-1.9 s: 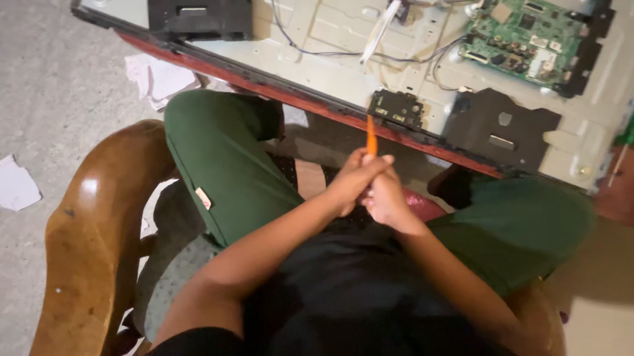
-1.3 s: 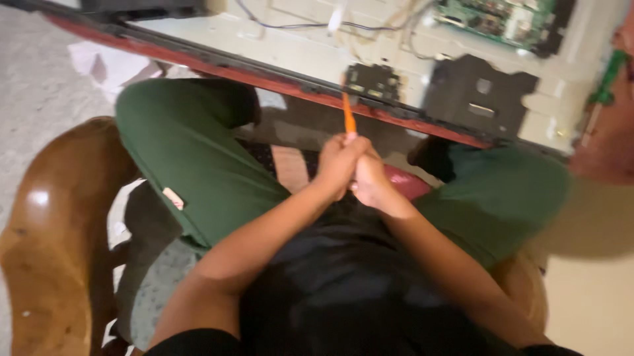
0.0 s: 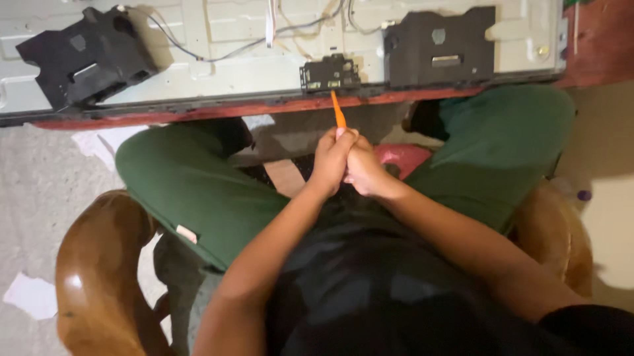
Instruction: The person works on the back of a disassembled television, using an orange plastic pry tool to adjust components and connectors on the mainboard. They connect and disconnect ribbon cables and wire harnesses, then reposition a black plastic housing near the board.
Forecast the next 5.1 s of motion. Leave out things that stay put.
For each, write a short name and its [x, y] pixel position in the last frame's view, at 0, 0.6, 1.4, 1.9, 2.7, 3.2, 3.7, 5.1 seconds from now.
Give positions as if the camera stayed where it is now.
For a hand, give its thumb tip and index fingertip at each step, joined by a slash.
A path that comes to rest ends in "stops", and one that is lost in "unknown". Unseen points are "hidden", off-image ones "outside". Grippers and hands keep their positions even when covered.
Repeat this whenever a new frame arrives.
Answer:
orange toothbrush: [340, 118] [342, 122] outside outside outside outside outside outside
left hand: [352, 135]/[357, 140] [348, 146]/[357, 155] [370, 83]/[361, 60] [365, 85]/[356, 69] [364, 80]/[353, 62] [367, 82]/[358, 66] [373, 78]/[366, 62] [363, 82]/[354, 71]
right hand: [343, 132]/[338, 143] [341, 156]/[340, 150] [488, 6]/outside outside [520, 36]/[531, 20] outside [516, 6]/outside outside

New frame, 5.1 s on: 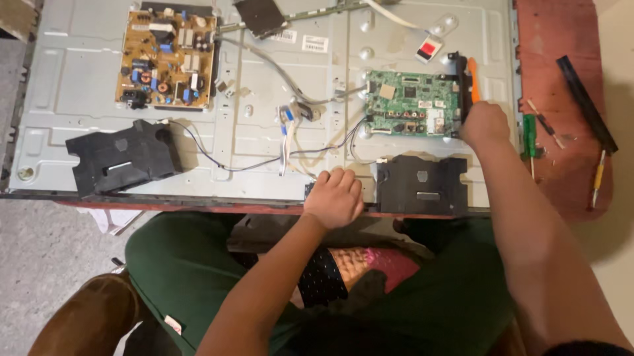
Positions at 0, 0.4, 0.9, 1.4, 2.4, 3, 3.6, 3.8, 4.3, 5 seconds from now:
orange toothbrush: [474, 87] [476, 105] [478, 154] [479, 93] [482, 112] [483, 127] [479, 99] [478, 76] [484, 85] [478, 139]
left hand: [360, 199]/[353, 190] [363, 198]/[357, 186] [361, 194]/[355, 187] [361, 195]/[356, 181] [362, 210]/[359, 183] [365, 213]/[360, 187] [363, 206]/[362, 188] stops
right hand: [470, 126]/[475, 120] [463, 141]/[476, 138] [482, 191]/[485, 185] [480, 128]/[485, 126] [488, 145]/[490, 140] [488, 166]/[493, 161] [484, 139]/[491, 130] [481, 113]/[489, 105] [486, 121]/[498, 112] [478, 167]/[473, 161]

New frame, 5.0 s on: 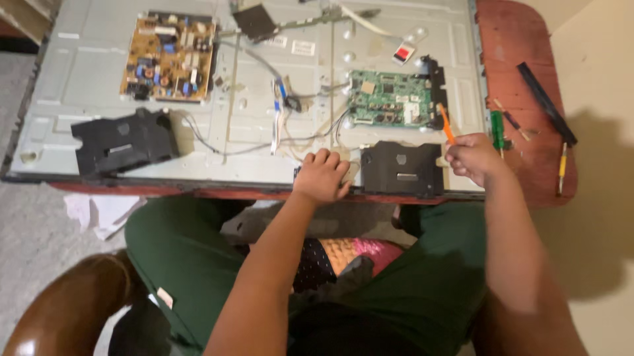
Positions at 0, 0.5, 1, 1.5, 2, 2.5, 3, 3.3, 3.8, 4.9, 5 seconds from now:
orange toothbrush: [448, 130] [443, 94] [454, 95] [464, 150] [434, 103] [435, 100] [447, 155] [446, 144] [438, 111] [410, 107] [401, 107]
right hand: [449, 155]/[445, 150] [443, 119]/[442, 113] [460, 127]/[453, 114] [483, 165]/[480, 168] [440, 120]/[445, 124] [439, 117]/[443, 121] [450, 176]/[456, 181] [448, 164]/[452, 168] [445, 127]/[449, 127] [417, 124]/[417, 127] [408, 122]/[407, 123]

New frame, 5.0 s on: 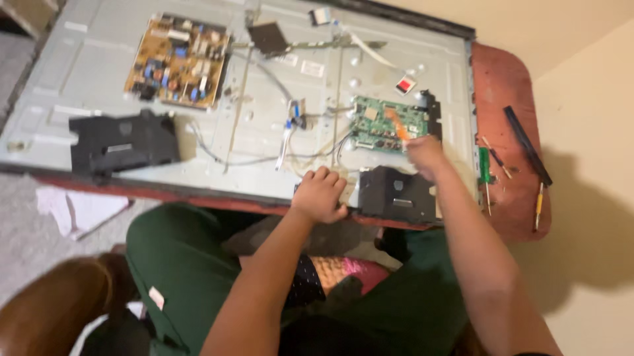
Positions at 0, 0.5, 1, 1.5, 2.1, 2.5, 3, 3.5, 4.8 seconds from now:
orange toothbrush: [400, 130] [384, 123] [433, 121] [389, 115] [406, 127] [381, 126] [425, 130] [481, 139] [454, 168]
white ribbon cable with blue ends and black ferrite: [287, 136] [287, 136] [287, 136] [287, 136] [287, 136] [287, 136] [287, 136] [285, 171] [281, 165]
left hand: [343, 206]/[341, 183] [347, 207]/[344, 186] [346, 205]/[342, 186] [346, 207]/[342, 186] [342, 209]/[339, 187] [342, 209]/[339, 186] [298, 172]/[265, 154] [252, 165]/[248, 165] [362, 177]/[362, 175]
right hand: [406, 144]/[404, 145] [397, 140]/[401, 141] [425, 146]/[435, 143] [395, 139]/[399, 139] [404, 142]/[410, 144] [389, 147]/[394, 148] [426, 148]/[434, 149] [476, 165]/[473, 171] [454, 166]/[462, 168]

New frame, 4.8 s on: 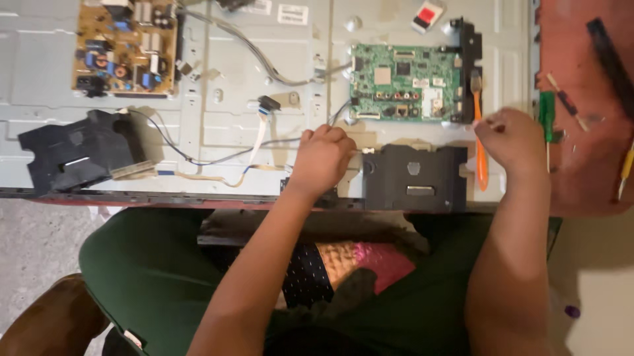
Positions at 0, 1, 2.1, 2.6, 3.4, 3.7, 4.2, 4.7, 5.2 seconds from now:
white ribbon cable with blue ends and black ferrite: [253, 153] [253, 153] [261, 195] [290, 204] [257, 162] [256, 159] [248, 160] stops
left hand: [352, 154]/[352, 151] [293, 219]/[279, 214] [357, 169]/[346, 161] [376, 137]/[370, 138] [366, 126]/[346, 119] [367, 127]/[351, 120] [363, 125]/[342, 119] [364, 121]/[343, 115] [352, 119]/[353, 112]
right hand: [477, 124]/[489, 124] [359, 143]/[359, 119] [384, 165]/[375, 161] [408, 140]/[407, 129] [418, 140]/[418, 128] [411, 143]/[410, 130] [403, 132]/[405, 121] [389, 137]/[376, 122] [394, 140]/[379, 122]

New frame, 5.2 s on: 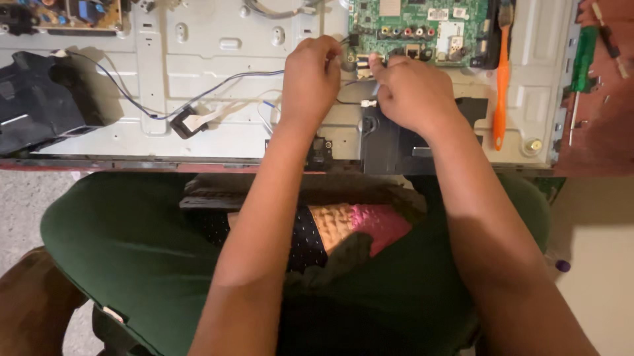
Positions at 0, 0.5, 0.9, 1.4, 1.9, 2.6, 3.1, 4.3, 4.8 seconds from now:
white ribbon cable with blue ends and black ferrite: [210, 118] [207, 113] [205, 130] [203, 126] [203, 127] [204, 129] [209, 126] [211, 132] [212, 131]
left hand: [337, 58]/[338, 50] [354, 58]/[362, 40] [358, 69]/[366, 62] [367, 61]/[370, 54] [365, 63]/[370, 58] [366, 61]/[370, 58] [366, 60]/[371, 62] stops
right hand: [389, 86]/[372, 62] [377, 81]/[380, 72] [377, 80]/[382, 74] [379, 78]/[385, 73] [371, 83]/[379, 69] [378, 80]/[386, 77] [382, 79]/[386, 78] [391, 82]/[389, 77] [388, 82]/[385, 77]

